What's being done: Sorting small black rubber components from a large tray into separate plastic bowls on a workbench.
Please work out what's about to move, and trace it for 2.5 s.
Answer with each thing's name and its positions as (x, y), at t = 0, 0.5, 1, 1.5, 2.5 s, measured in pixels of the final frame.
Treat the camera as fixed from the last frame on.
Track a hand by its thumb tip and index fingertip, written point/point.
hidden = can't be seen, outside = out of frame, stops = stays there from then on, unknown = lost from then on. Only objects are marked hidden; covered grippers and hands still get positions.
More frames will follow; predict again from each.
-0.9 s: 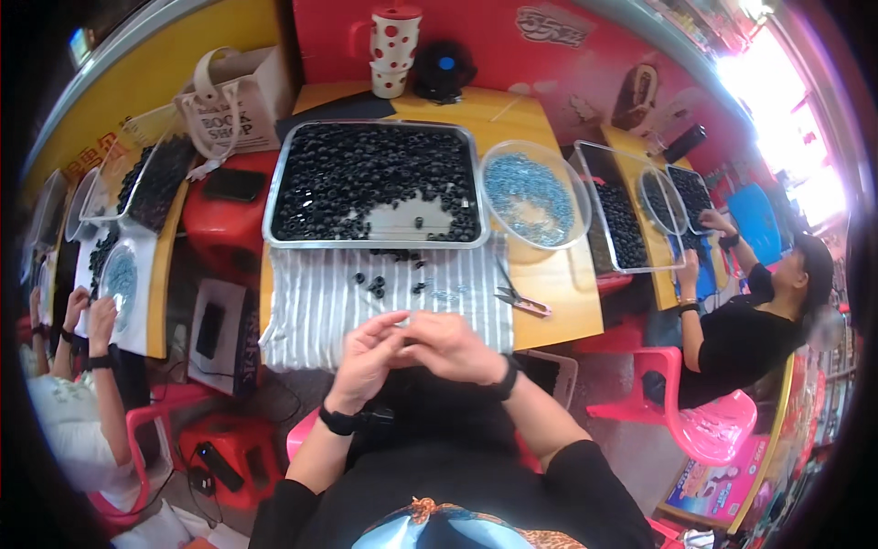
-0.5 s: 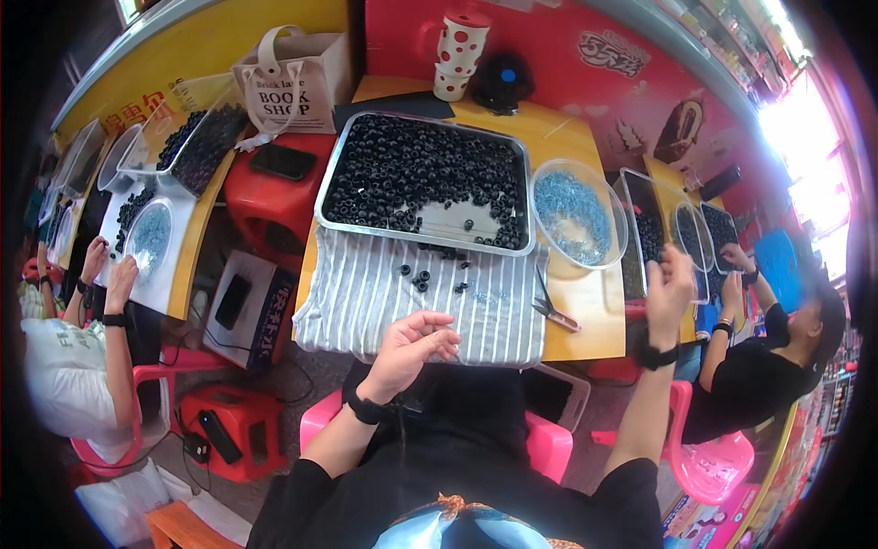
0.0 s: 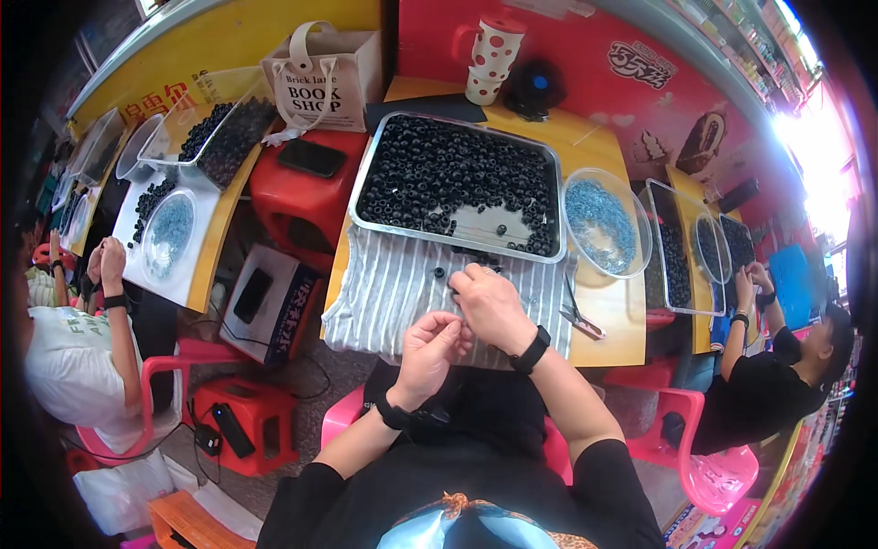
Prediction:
small black rubber ring: (460, 311) (470, 334) (469, 331) (470, 331) (484, 328)
right hand: (461, 299)/(463, 290) (476, 341)/(477, 333) (515, 289)/(507, 285) (515, 300)/(519, 297) (502, 328)/(503, 325)

